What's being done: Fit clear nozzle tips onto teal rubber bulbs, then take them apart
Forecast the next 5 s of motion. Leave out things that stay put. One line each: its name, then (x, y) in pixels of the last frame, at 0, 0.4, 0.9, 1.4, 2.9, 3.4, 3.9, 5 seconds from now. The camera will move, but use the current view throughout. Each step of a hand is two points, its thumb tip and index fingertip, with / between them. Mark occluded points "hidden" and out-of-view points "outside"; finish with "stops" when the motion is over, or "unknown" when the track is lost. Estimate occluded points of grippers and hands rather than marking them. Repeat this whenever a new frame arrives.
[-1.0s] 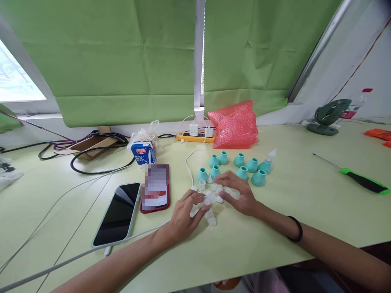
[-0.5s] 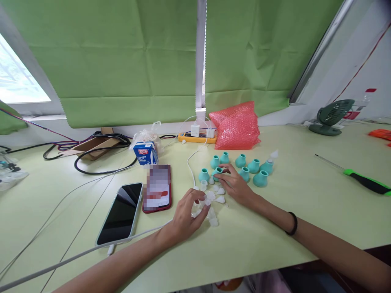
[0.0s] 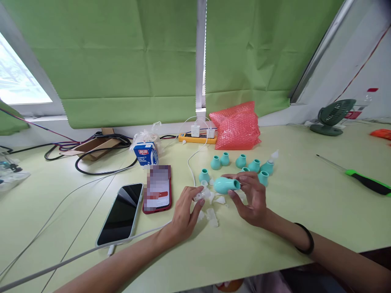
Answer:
teal rubber bulb: (225, 186) (223, 199) (229, 204) (231, 206) (229, 197) (229, 199) (229, 203) (231, 166)
clear plastic nozzle base: (205, 195) (207, 199) (214, 202) (219, 208) (213, 195) (213, 196) (215, 199) (228, 159)
clear nozzle tip: (204, 187) (204, 187) (204, 187) (204, 187) (202, 187) (206, 195) (208, 197) (226, 156)
left hand: (200, 203)/(205, 191) (203, 207)/(208, 195) (211, 210)/(217, 199) (215, 214)/(228, 203) (198, 192)/(200, 188) (205, 195)/(207, 192) (206, 197)/(211, 193) (201, 189)/(205, 178)
right hand: (231, 193)/(239, 179) (218, 204)/(214, 193) (224, 201)/(218, 199) (223, 208)/(220, 207) (217, 202)/(216, 191) (218, 203)/(216, 193) (217, 206)/(215, 196) (225, 166)/(226, 161)

